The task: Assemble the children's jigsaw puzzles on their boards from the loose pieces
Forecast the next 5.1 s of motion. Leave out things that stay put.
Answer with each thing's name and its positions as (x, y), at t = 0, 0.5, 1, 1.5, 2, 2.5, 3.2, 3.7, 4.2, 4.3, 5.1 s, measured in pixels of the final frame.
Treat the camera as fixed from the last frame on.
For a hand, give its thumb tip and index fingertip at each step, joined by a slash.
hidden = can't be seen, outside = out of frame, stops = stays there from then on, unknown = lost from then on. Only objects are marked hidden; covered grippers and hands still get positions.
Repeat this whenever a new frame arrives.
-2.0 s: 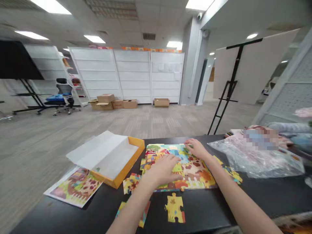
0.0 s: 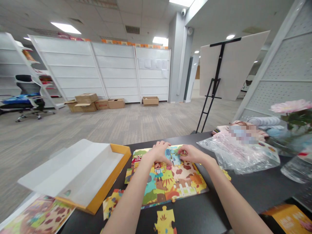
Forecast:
red and yellow patterned jigsaw piece: (112, 203) (112, 203) (112, 203) (112, 203) (112, 203) (112, 203) (112, 203) (112, 203) (118, 202) (119, 202) (153, 173)
left hand: (172, 167)/(171, 147) (173, 159)/(171, 151) (171, 154)/(171, 153) (174, 158)/(175, 157) (176, 162)/(174, 157) (174, 184)/(174, 176) outside/(172, 214) outside/(172, 219) (112, 214)/(119, 188) (114, 214)/(121, 190) (154, 195)/(150, 175)
right hand: (182, 157)/(179, 156) (182, 156)/(178, 155) (182, 155)/(179, 155) (181, 156)/(179, 156) (186, 150)/(188, 152) (201, 149)/(202, 152) (201, 161)/(202, 155) (204, 164)/(203, 158) (181, 145)/(182, 146) (182, 146)/(182, 147) (161, 169)/(161, 169)

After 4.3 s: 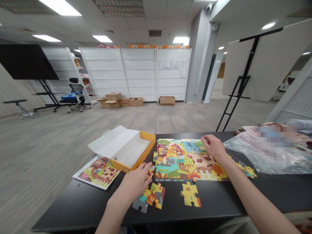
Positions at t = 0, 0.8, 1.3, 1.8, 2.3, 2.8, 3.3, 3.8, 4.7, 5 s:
light blue jigsaw piece: (190, 146) (190, 146) hidden hidden hidden (187, 145) (188, 146) (184, 145) stops
red and yellow patterned jigsaw piece: (151, 172) (180, 152) (183, 144) (179, 148) (176, 148) stops
left hand: (148, 178)/(151, 164) (179, 170)/(175, 156) (175, 170)/(172, 160) (181, 175)/(175, 163) (182, 177)/(175, 164) (183, 172)/(175, 163) (190, 163)/(183, 150) (187, 161)/(181, 149) (189, 160)/(182, 150) (195, 164)/(182, 150)
right hand: (203, 138)/(202, 140) (185, 152)/(184, 153) (185, 141)/(186, 142) (181, 147)/(182, 147) (180, 147)/(181, 147) (188, 140)/(186, 140) (189, 146)/(186, 146) (188, 147)/(185, 146) (186, 148)/(182, 143) (186, 148)/(182, 144)

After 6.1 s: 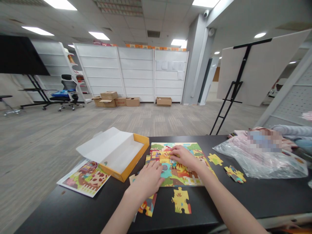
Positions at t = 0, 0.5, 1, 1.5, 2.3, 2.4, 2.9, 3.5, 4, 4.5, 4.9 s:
yellow and brown jigsaw piece: (150, 159) (152, 158) (153, 162) stops
left hand: (163, 176)/(164, 168) (158, 172)/(160, 163) (147, 169)/(152, 164) (153, 169)/(154, 167) (153, 169)/(157, 163) (153, 170)/(157, 165) (151, 168)/(156, 159) (147, 158)/(154, 152) (145, 162)/(154, 153) (152, 158)/(157, 154) (151, 159)/(157, 157)

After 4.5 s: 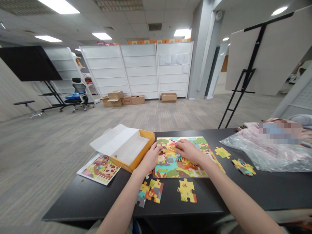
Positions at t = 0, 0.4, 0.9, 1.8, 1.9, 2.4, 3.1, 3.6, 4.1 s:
left hand: (158, 151)/(163, 147) (157, 152)/(163, 150) (165, 155)/(166, 149) (166, 155)/(167, 149) (166, 155)/(167, 148) (167, 157)/(167, 153) (167, 160)/(166, 155) (165, 158)/(162, 149) (162, 154)/(161, 147)
right hand: (176, 149)/(177, 150) (176, 149)/(177, 150) (176, 149)/(177, 150) (176, 149)/(177, 150) (176, 149)/(176, 150) (176, 149)/(176, 149) (176, 149)/(176, 150) (199, 142)/(202, 141) (201, 140)/(204, 142)

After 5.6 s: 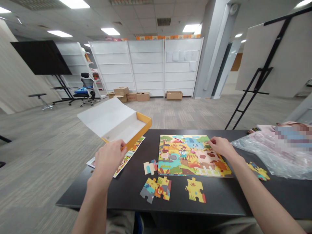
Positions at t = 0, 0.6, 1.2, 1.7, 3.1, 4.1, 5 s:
yellow puzzle box with white lid: (121, 125) (125, 137) stops
gray, teal and yellow jigsaw piece: (149, 190) (149, 190) (149, 190) (149, 190) (149, 190) (148, 193) (145, 159)
yellow and orange lion jigsaw piece: (163, 188) (163, 188) (163, 188) (163, 188) (163, 188) (162, 189) (189, 148)
left hand: (124, 147)/(123, 149) (126, 155)/(124, 154) (163, 169)/(163, 165) (171, 177)/(171, 161) (170, 177)/(173, 164) (145, 208)/(150, 194) (143, 163)/(144, 156)
right hand: (208, 142)/(210, 144) (208, 141)/(210, 144) (209, 142)/(212, 145) (205, 139)/(205, 141) (188, 137)/(188, 137) (170, 201)/(166, 196) (188, 154)/(189, 151)

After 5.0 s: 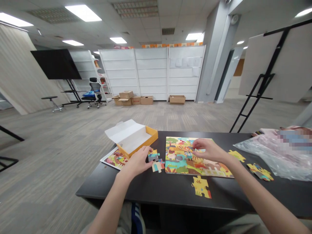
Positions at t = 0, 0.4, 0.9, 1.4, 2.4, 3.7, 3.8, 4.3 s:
gray, teal and yellow jigsaw piece: (154, 157) (157, 154) (171, 154) (175, 158) (177, 159) (178, 159) (178, 159) hidden
yellow and orange lion jigsaw piece: (194, 148) (206, 142) (206, 139) (207, 137) (206, 138) (197, 149) (196, 150) (191, 151)
left hand: (152, 161)/(153, 154) (154, 157)/(156, 150) (167, 157)/(169, 150) (168, 158)/(172, 157) (170, 158)/(172, 157) (175, 156)/(173, 157) (177, 155)/(177, 154) (190, 160)/(192, 148)
right hand: (194, 153)/(195, 150) (207, 145)/(210, 145) (207, 142)/(208, 141) (210, 137)/(209, 138) (208, 138)/(207, 139) (198, 147)/(197, 145) (197, 147)/(196, 146) (194, 149)/(193, 148)

